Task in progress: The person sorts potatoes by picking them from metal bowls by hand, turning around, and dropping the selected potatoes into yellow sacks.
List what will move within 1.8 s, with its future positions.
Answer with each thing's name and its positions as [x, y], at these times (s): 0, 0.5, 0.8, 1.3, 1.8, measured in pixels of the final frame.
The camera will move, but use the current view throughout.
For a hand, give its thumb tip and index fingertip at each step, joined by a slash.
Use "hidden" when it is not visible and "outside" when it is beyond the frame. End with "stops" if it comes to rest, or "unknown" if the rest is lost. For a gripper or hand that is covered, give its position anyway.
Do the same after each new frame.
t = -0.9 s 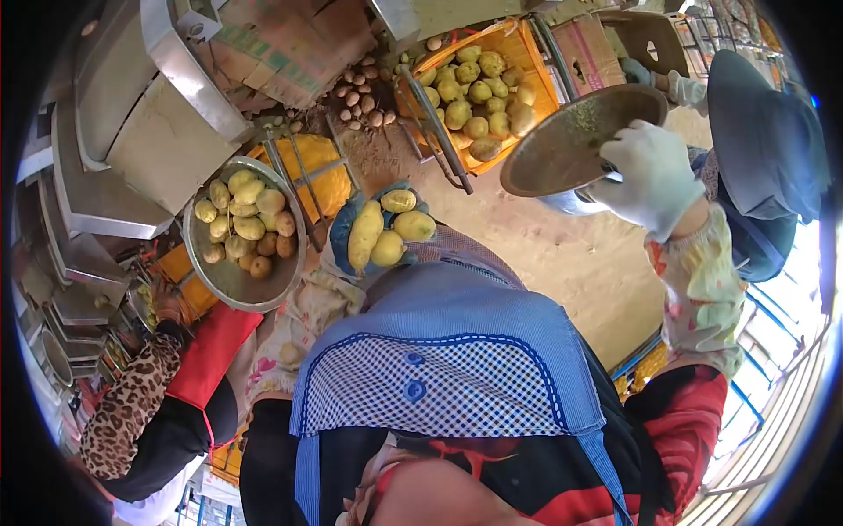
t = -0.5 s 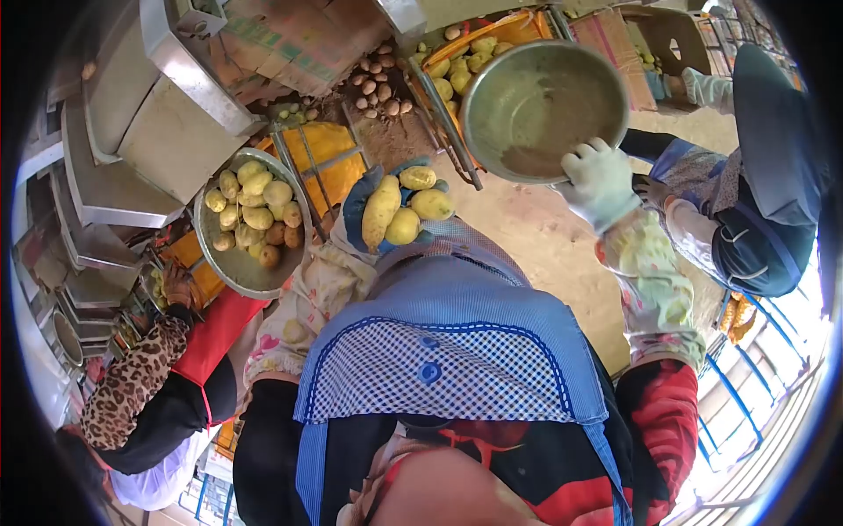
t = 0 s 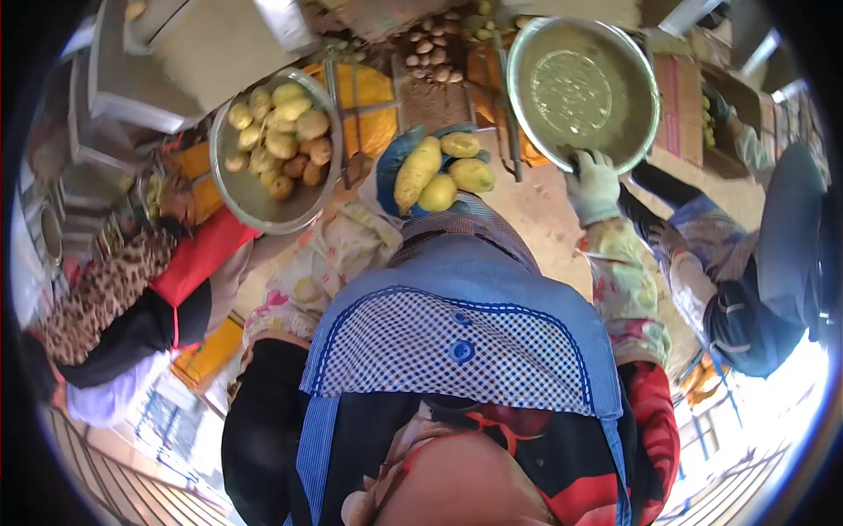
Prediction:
handful of yellow potatoes: [441, 171] [344, 195] [309, 236] [314, 381] [310, 427]
left hand: [409, 135]/[463, 140] [295, 171]/[343, 146] [269, 238]/[299, 201] [309, 396]/[300, 379] [309, 433]/[311, 420]
right hand: [567, 167]/[575, 152] [507, 168]/[511, 139] [472, 205]/[475, 184] [391, 290]/[387, 270] [397, 308]/[394, 291]

